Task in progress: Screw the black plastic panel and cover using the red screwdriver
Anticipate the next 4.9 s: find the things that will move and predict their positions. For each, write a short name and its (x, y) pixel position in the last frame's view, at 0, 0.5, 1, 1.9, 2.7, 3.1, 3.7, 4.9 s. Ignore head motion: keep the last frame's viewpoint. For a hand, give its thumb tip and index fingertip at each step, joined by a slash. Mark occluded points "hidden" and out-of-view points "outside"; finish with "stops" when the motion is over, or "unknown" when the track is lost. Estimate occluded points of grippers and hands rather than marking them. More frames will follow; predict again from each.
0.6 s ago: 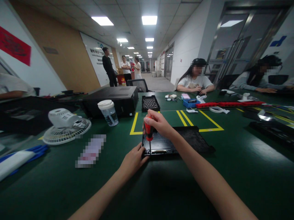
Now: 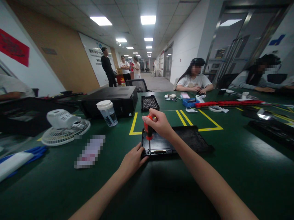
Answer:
right hand: (143, 117)/(152, 122) (143, 117)/(154, 122) (143, 117)/(156, 122) (143, 117)/(144, 123) (147, 116)/(143, 126) (150, 116)/(145, 123) (150, 118)/(144, 129) (144, 118)/(143, 127)

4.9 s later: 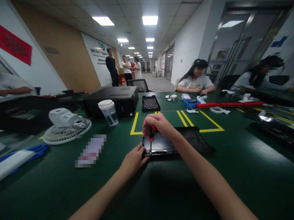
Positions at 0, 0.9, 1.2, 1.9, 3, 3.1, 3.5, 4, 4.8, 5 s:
right hand: (146, 118)/(145, 127) (146, 117)/(150, 125) (146, 116)/(153, 125) (149, 113)/(157, 123) (158, 112)/(157, 122) (157, 112)/(157, 121) (151, 113)/(145, 125) (153, 114)/(144, 122) (153, 115)/(147, 123) (152, 116)/(148, 123)

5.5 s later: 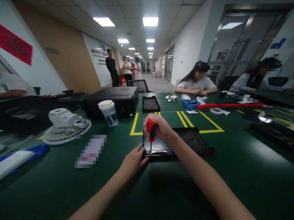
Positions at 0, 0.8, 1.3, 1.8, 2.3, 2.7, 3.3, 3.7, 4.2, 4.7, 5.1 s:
right hand: (150, 117)/(147, 125) (146, 119)/(148, 122) (145, 119)/(149, 122) (145, 118)/(149, 121) (146, 117)/(153, 120) (146, 116)/(153, 120) (148, 114)/(157, 123) (148, 116)/(155, 124) (148, 114)/(146, 124) (153, 112)/(148, 120) (152, 115)/(146, 122)

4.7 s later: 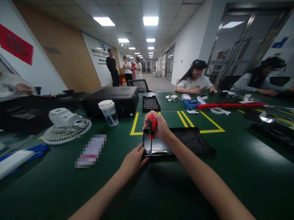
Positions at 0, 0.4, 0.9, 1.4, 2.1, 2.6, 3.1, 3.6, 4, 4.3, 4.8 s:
right hand: (153, 112)/(148, 120) (152, 114)/(146, 122) (152, 116)/(146, 126) (149, 118)/(143, 127) (146, 119)/(142, 126) (144, 118)/(144, 123) (144, 118)/(147, 122) (145, 118)/(148, 122) (145, 117)/(151, 122) (145, 118)/(152, 123) (145, 117)/(153, 124)

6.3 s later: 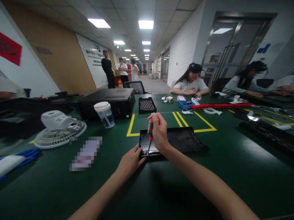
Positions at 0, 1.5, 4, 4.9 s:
red and black screwdriver: (151, 136) (184, 156) hidden (218, 105)
smooth black plastic cover: (172, 141) (168, 136) hidden (156, 106)
left hand: (145, 158)/(143, 153) (141, 153)/(141, 153) (143, 157)/(145, 158) (144, 158)/(146, 159)
right hand: (154, 115)/(150, 120) (166, 157)/(164, 158) unknown

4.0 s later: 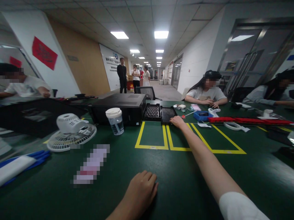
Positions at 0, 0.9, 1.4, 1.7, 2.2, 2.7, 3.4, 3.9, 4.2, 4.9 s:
red and black screwdriver: hidden (254, 125) (276, 154) outside outside hidden hidden (190, 152) (209, 163) (217, 172)
perforated black keyboard panel with cable: (285, 143) (285, 143) (285, 143) (277, 162) (269, 183) (220, 181) (175, 163) (173, 165) stops
left hand: (154, 183)/(156, 184) (156, 187)/(157, 188) (161, 198)/(159, 198) (161, 199)/(160, 199) (162, 200)/(162, 199) (165, 203)/(166, 199) outside/(174, 197) (164, 210)/(167, 194) (161, 209)/(164, 195) (171, 176)/(171, 168)

